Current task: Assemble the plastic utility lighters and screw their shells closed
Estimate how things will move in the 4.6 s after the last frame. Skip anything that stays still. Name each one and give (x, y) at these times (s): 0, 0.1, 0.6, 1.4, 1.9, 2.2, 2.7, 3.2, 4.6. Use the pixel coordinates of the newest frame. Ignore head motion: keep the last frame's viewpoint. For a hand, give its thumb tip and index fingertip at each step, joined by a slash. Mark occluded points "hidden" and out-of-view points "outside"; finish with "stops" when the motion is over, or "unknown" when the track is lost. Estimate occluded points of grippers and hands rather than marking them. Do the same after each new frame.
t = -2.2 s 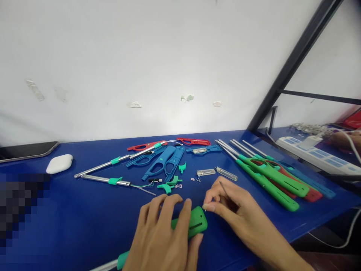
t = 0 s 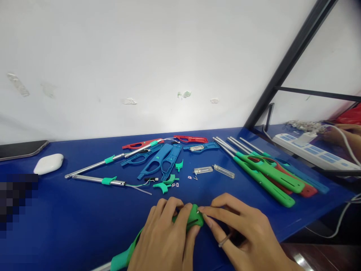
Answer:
screwdriver with purple and red handle: (230, 236) (231, 233) (222, 194) (240, 194) (229, 200) (223, 202) (208, 200) (206, 205) (207, 206)
left hand: (181, 228)/(192, 211) (182, 227)/(191, 210) (199, 219)/(199, 202) (186, 228)/(197, 215) (187, 229)/(193, 212) stops
right hand: (209, 219)/(197, 214) (210, 217)/(201, 207) (214, 196)/(220, 203) (228, 193)/(224, 184) (218, 200)/(218, 186) (210, 201)/(207, 184) (210, 197)/(206, 185) (203, 204)/(196, 193) (208, 203)/(199, 202)

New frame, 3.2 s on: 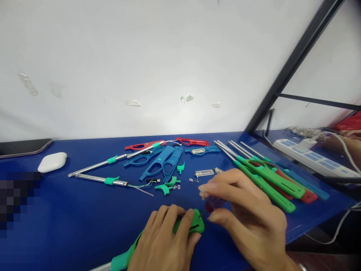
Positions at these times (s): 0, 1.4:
right hand: (207, 205)/(201, 193) (212, 204)/(204, 202)

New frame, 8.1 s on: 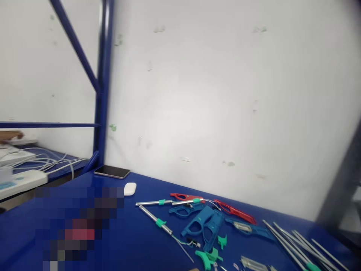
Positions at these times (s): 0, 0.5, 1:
blue lighter shell half: (199, 221) (199, 221) (191, 221)

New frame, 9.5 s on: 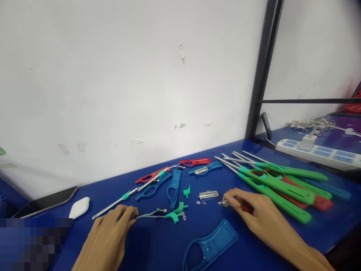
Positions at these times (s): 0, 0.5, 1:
metal nozzle tube with green collar and wires: (121, 219) (123, 237) (126, 261)
right hand: (226, 196)/(226, 208) (224, 201)/(226, 212) (223, 201)/(221, 196)

